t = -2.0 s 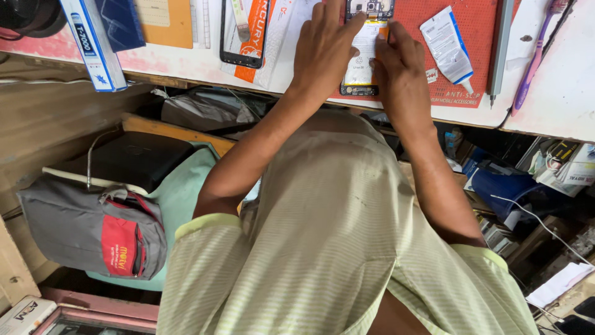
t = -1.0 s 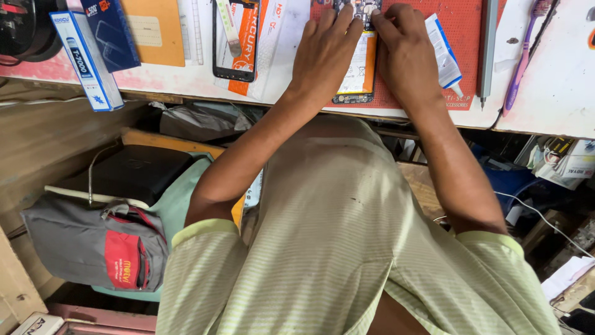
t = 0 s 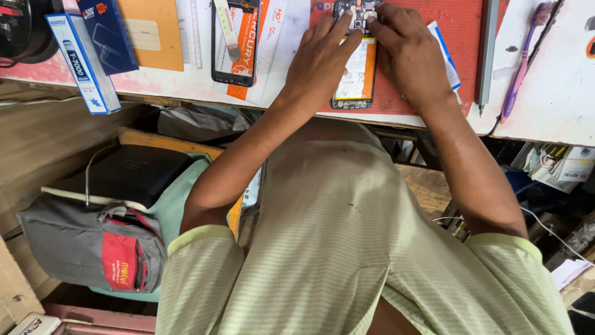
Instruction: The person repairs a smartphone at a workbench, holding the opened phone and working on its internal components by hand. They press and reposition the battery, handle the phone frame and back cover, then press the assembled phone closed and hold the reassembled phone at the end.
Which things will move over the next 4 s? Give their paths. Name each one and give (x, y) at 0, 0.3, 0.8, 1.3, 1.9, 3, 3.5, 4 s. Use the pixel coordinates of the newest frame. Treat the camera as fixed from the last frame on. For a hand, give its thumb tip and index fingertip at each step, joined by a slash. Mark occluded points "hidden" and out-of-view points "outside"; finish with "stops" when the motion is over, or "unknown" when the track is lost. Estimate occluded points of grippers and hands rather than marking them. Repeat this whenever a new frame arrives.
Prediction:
opened smartphone with orange and white battery: (357, 58) (357, 56) (361, 48) (357, 43) (355, 43) (354, 46) (353, 49) (363, 61)
black phone frame with blue edges: (235, 37) (235, 37) (235, 37) (235, 37) (235, 37) (253, 30) (320, 55) (357, 66)
flat metal pry tool: (228, 30) (228, 30) (228, 30) (228, 30) outside (298, 17) stops
left hand: (342, 67)/(358, 31) (341, 53)/(357, 28) (351, 40)/(370, 12) outside outside (231, 2)/outside (319, 37)/(305, 8) (364, 56)/(353, 20)
right hand: (385, 41)/(372, 24) (387, 40)/(370, 20) (385, 30)/(364, 19) (376, 20)/(361, 14) (381, 27)/(367, 19) (380, 33)/(368, 26) (377, 39)/(366, 27) (371, 39)/(365, 21)

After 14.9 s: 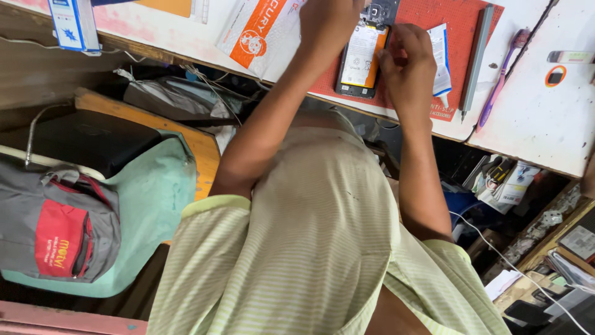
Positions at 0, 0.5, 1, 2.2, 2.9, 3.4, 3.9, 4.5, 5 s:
opened smartphone with orange and white battery: (363, 51) (360, 50) (362, 52) (355, 139) (348, 124) (335, 86) (343, 74) (394, 45) (448, 33)
black phone frame with blue edges: (366, 39) (365, 41) (366, 44) (356, 134) (349, 119) (335, 80) (342, 68) (392, 41) (445, 27)
right hand: (375, 43)/(392, 7) (340, 88)/(374, 40) (340, 94)/(377, 48) (390, 105)/(393, 84) (375, 115)/(369, 97) (369, 126)/(363, 106) (376, 124)/(380, 94) (395, 115)/(407, 99) (456, 96)/(460, 112)

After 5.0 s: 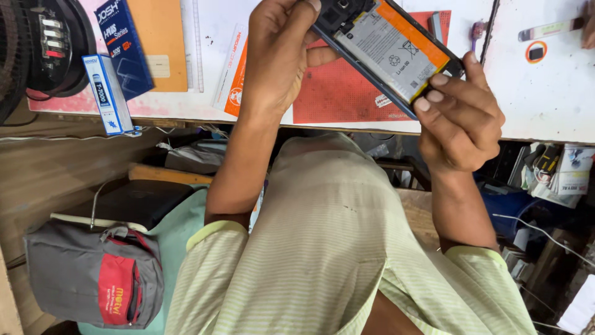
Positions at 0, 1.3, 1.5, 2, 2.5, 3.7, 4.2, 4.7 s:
opened smartphone with orange and white battery: (386, 47) (435, 82) (436, 86) (446, 78) (440, 29) (425, 50) (410, 54) (355, 134)
black phone frame with blue edges: (381, 43) (430, 81) (431, 85) (441, 87) (436, 42) (423, 57) (405, 53) (353, 131)
left hand: outside/(326, 2) (376, 81)/(381, 72) (364, 80)/(368, 81) (385, 80)/(387, 62) (394, 76)/(403, 54) (368, 75)/(363, 62) (348, 99)/(345, 103) (304, 137)/(303, 82)
right hand: (415, 95)/(422, 107) (449, 100)/(457, 116) (458, 111)/(462, 121) (492, 83)/(510, 89) (466, 76)/(478, 90) (474, 55)/(492, 58) (476, 56)/(503, 30) (383, 148)/(386, 125)

